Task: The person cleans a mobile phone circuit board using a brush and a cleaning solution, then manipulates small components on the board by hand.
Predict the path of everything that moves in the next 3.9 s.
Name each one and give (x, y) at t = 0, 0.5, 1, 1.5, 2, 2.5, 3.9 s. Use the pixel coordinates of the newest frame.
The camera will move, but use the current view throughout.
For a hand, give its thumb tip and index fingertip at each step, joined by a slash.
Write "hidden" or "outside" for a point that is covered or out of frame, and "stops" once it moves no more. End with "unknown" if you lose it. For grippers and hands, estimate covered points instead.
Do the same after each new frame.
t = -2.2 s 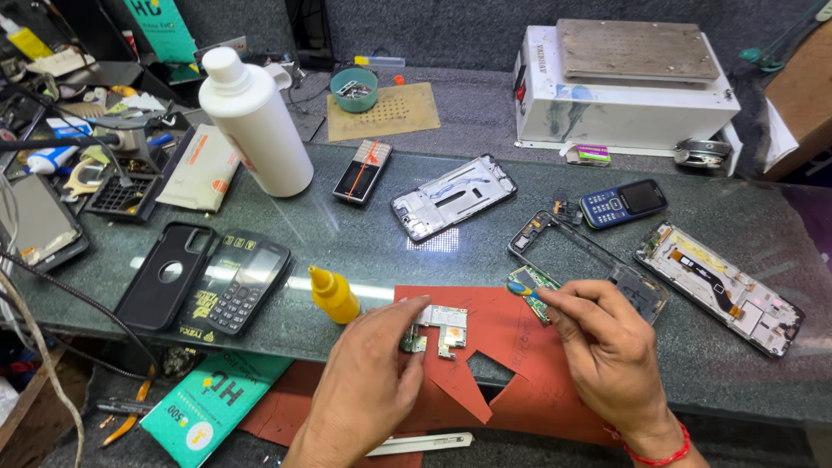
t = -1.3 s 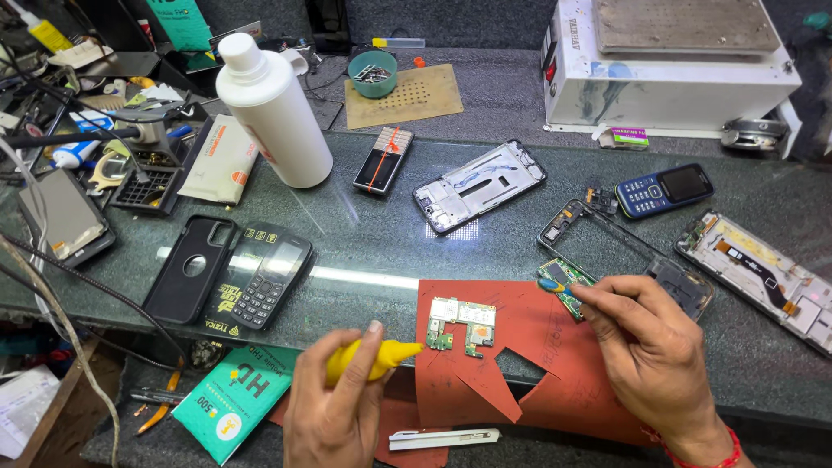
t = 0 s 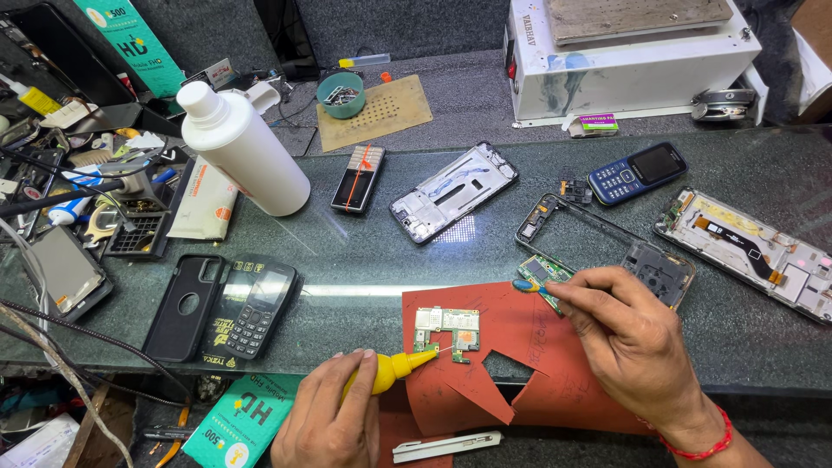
yellow squeeze bottle: (382, 372) (382, 373) (383, 373) (384, 370) (384, 370) (385, 363) (364, 368)
left hand: (371, 389)/(371, 354) (369, 391)/(371, 355) (371, 389)/(371, 355) (371, 384)/(372, 351) (370, 385)/(371, 352) (377, 377)/(373, 346) (358, 388)/(350, 354)

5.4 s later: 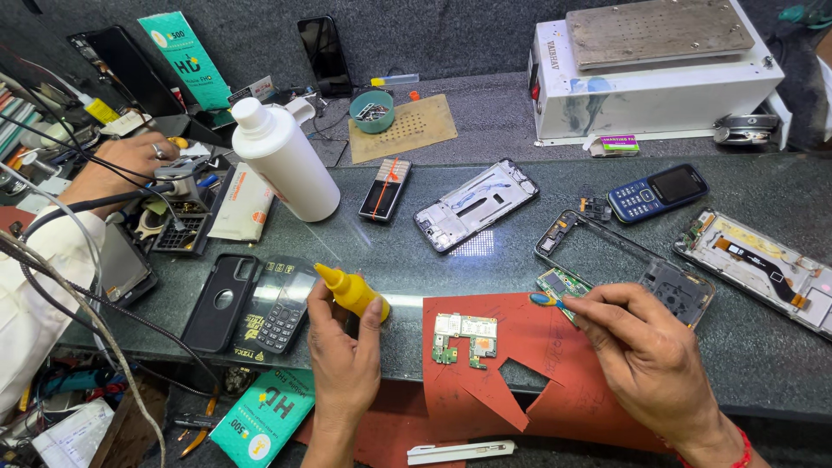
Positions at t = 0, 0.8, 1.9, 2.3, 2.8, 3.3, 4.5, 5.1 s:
yellow squeeze bottle: (354, 294) (364, 309) stops
blue and green toothbrush: (569, 308) (560, 315) (528, 345) (521, 340) (515, 328) (510, 341) stops
U-shaped phone circuit board with silver shields: (464, 333) (464, 333) (476, 343) (478, 344) (485, 350) stops
left hand: (375, 303)/(341, 274) (491, 382)/(423, 317) (490, 380)/(444, 333) (495, 379)/(448, 335) (503, 384)/(457, 340) stops
right hand: (585, 321)/(571, 298) (578, 330)/(561, 306) (538, 372)/(505, 350) (521, 361)/(505, 345) (539, 346)/(499, 346) stops

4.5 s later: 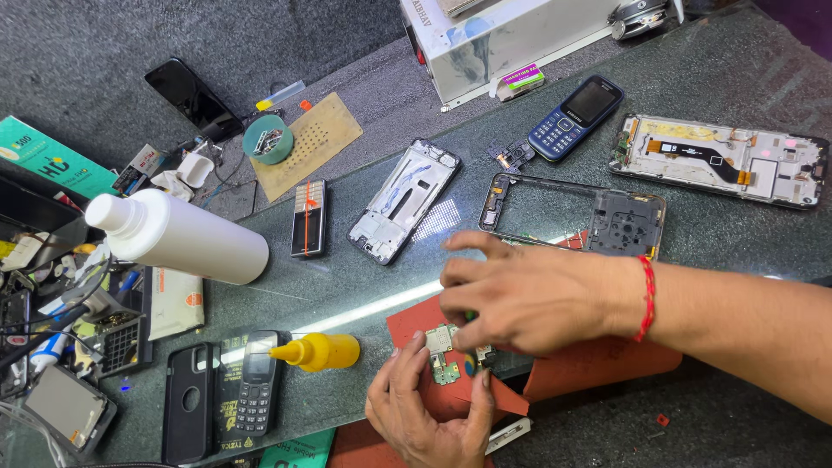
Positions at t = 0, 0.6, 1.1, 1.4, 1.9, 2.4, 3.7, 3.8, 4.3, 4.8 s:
blue and green toothbrush: (471, 329) (470, 327) (478, 316) (485, 333) (502, 341) (505, 327) (509, 325) (509, 338) (501, 333) (495, 335)
U-shaped phone circuit board with silver shields: (451, 347) (450, 344) (452, 341) (453, 343) (457, 342) (456, 344) (454, 335) (454, 336) (449, 338) (436, 337)
left hand: (483, 371)/(424, 349) (483, 369)/(423, 347) (482, 370)/(424, 346) (482, 370)/(423, 346) (483, 370)/(423, 348) (483, 371)/(424, 347) (478, 372)/(421, 346) (469, 372)/(414, 351) (450, 381)/(421, 370) (442, 379)/(413, 368)
right hand: (497, 321)/(466, 339) (497, 324)/(469, 339) (497, 333)/(469, 341) (511, 337)/(477, 341) (521, 358)/(482, 344) (523, 346)/(481, 331) (527, 342)/(480, 341) (526, 346)/(476, 345) (521, 346)/(474, 345) (517, 346)/(468, 344)

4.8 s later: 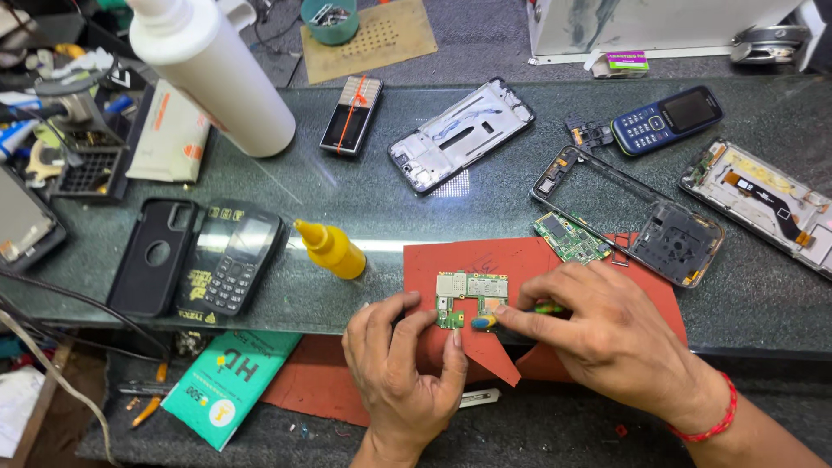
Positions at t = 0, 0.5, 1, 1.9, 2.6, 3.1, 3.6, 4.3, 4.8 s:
blue and green toothbrush: (532, 312) (537, 308) (540, 306) (533, 315) (535, 312) (552, 304) (529, 314) (511, 310) (516, 295)
left hand: (457, 337)/(430, 316) (457, 338)/(431, 319) (455, 339)/(430, 319) (455, 340)/(427, 320) (98, 295)/(101, 303) outside (457, 354)/(424, 342) (466, 339)/(435, 319) (467, 336)/(436, 316)
right hand: (549, 330)/(502, 311) (550, 328)/(505, 307) (547, 329)/(503, 311) (552, 330)/(503, 311) (552, 330)/(507, 313) (553, 317)/(515, 306) (543, 336)/(499, 315) (525, 325)/(482, 308) (520, 315)/(486, 298)

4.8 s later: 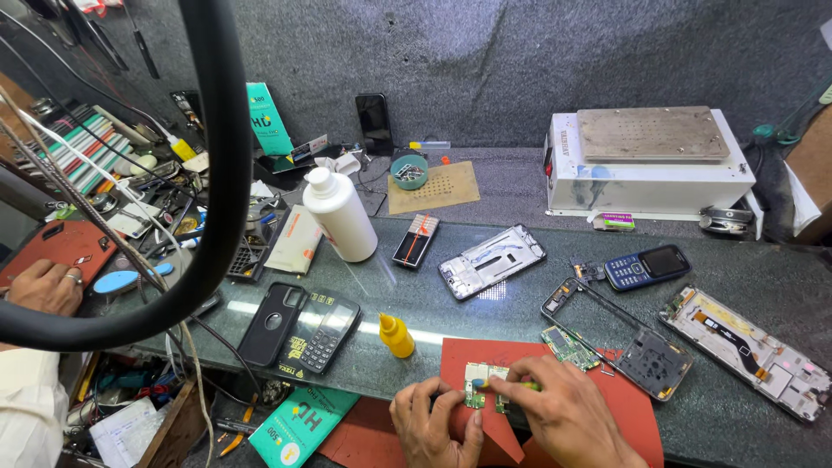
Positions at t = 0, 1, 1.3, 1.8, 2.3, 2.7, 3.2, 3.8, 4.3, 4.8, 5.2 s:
blue and green toothbrush: (517, 385) (519, 389) (522, 387) (518, 387) (517, 389) (516, 391) (519, 387) (517, 389) (533, 378) (538, 402) (540, 393)
right hand: (520, 402)/(495, 384) (526, 404)/(497, 386) (526, 405)/(499, 387) (529, 408)/(497, 386) (527, 405)/(497, 385) (529, 410)/(495, 387) (525, 406)/(496, 386) (525, 409)/(496, 385) (539, 394)/(516, 369) (547, 413)/(514, 394) (548, 412)/(514, 393)

